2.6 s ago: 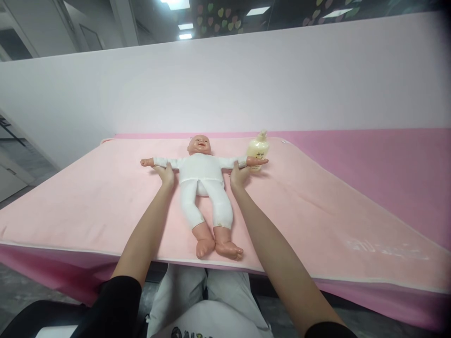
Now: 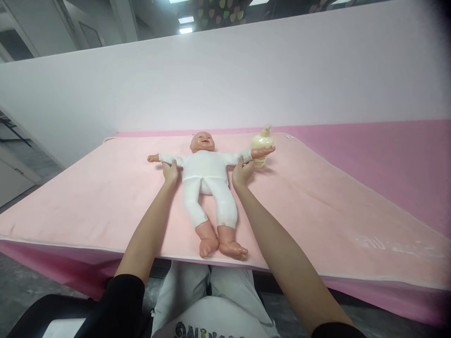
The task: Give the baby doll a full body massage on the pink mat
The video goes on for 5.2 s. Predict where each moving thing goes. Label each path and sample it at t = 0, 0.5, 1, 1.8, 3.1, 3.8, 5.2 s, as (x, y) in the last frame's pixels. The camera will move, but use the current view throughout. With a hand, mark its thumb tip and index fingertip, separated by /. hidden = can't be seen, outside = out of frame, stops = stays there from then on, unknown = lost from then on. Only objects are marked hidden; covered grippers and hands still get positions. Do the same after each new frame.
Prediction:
right hand: (244, 159)/(243, 158) (235, 160)/(236, 157) (275, 166)/(282, 161) (263, 171)/(260, 166) (263, 172)/(258, 167) (262, 172)/(258, 167) (226, 162)/(230, 156)

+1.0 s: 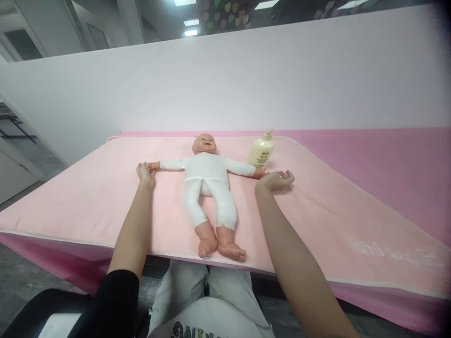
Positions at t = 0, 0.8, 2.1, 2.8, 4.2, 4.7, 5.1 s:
left hand: (147, 163)/(146, 159) (153, 169)/(156, 167) (153, 173)/(158, 166) (153, 173)/(159, 166) (166, 161)/(151, 154) (185, 148)/(186, 146) unknown
right hand: (276, 169)/(283, 163) (264, 174)/(261, 168) (264, 174)/(260, 169) (263, 174)/(259, 169) (228, 163)/(231, 157) (223, 154)/(224, 160) (222, 157)/(221, 161)

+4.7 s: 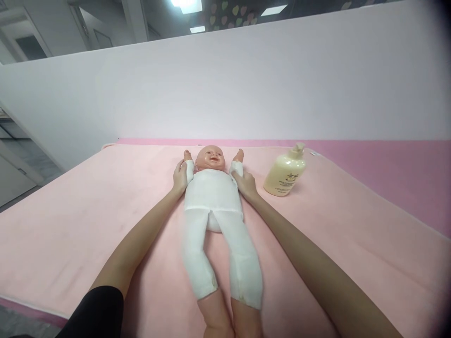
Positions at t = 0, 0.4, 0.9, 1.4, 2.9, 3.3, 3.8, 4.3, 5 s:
right hand: (232, 172)/(233, 178) (232, 175)/(230, 178) (235, 178)/(234, 177) (245, 196)/(247, 200) (238, 174)/(235, 181) (237, 193)/(235, 187) (241, 197)/(242, 202) (239, 190)/(236, 187) (232, 175)/(239, 186)

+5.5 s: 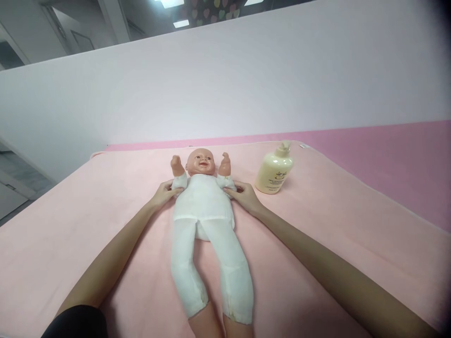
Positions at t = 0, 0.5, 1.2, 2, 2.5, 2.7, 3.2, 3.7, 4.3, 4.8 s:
left hand: (184, 190)/(185, 186) (178, 204)/(175, 203) (177, 181)/(180, 186) (179, 180)/(178, 187) (178, 198)/(184, 194) (179, 204)/(177, 203) (179, 190)/(181, 192) (182, 179)/(180, 190) (184, 196)/(185, 190) (179, 199)/(183, 193)
right hand: (224, 190)/(224, 189) (227, 201)/(234, 203) (227, 185)/(225, 187) (225, 184)/(226, 187) (228, 196)/(225, 196) (226, 198)/(230, 202) (226, 188)/(225, 190) (221, 180)/(224, 189) (222, 193)/(223, 193) (230, 198)/(228, 199)

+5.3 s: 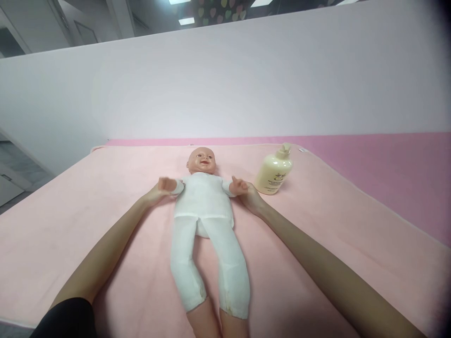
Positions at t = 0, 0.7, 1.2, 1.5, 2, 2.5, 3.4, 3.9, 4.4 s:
left hand: (177, 193)/(182, 184) (183, 177)/(182, 184) (184, 187)/(183, 185) unknown
right hand: (233, 187)/(228, 186) (224, 176)/(226, 185) (225, 185)/(230, 192) (224, 198)/(224, 198) (227, 200)/(233, 203) (230, 186)/(227, 188) (224, 177)/(226, 186) (227, 194)/(223, 195) (226, 196)/(227, 197)

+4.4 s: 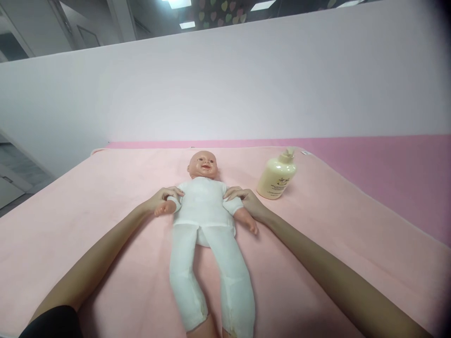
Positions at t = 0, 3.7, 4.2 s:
baby doll with white cloth body: (204, 214) (202, 204) (203, 207)
right hand: (228, 201)/(229, 203) (261, 198)/(260, 193) (262, 198)/(261, 194)

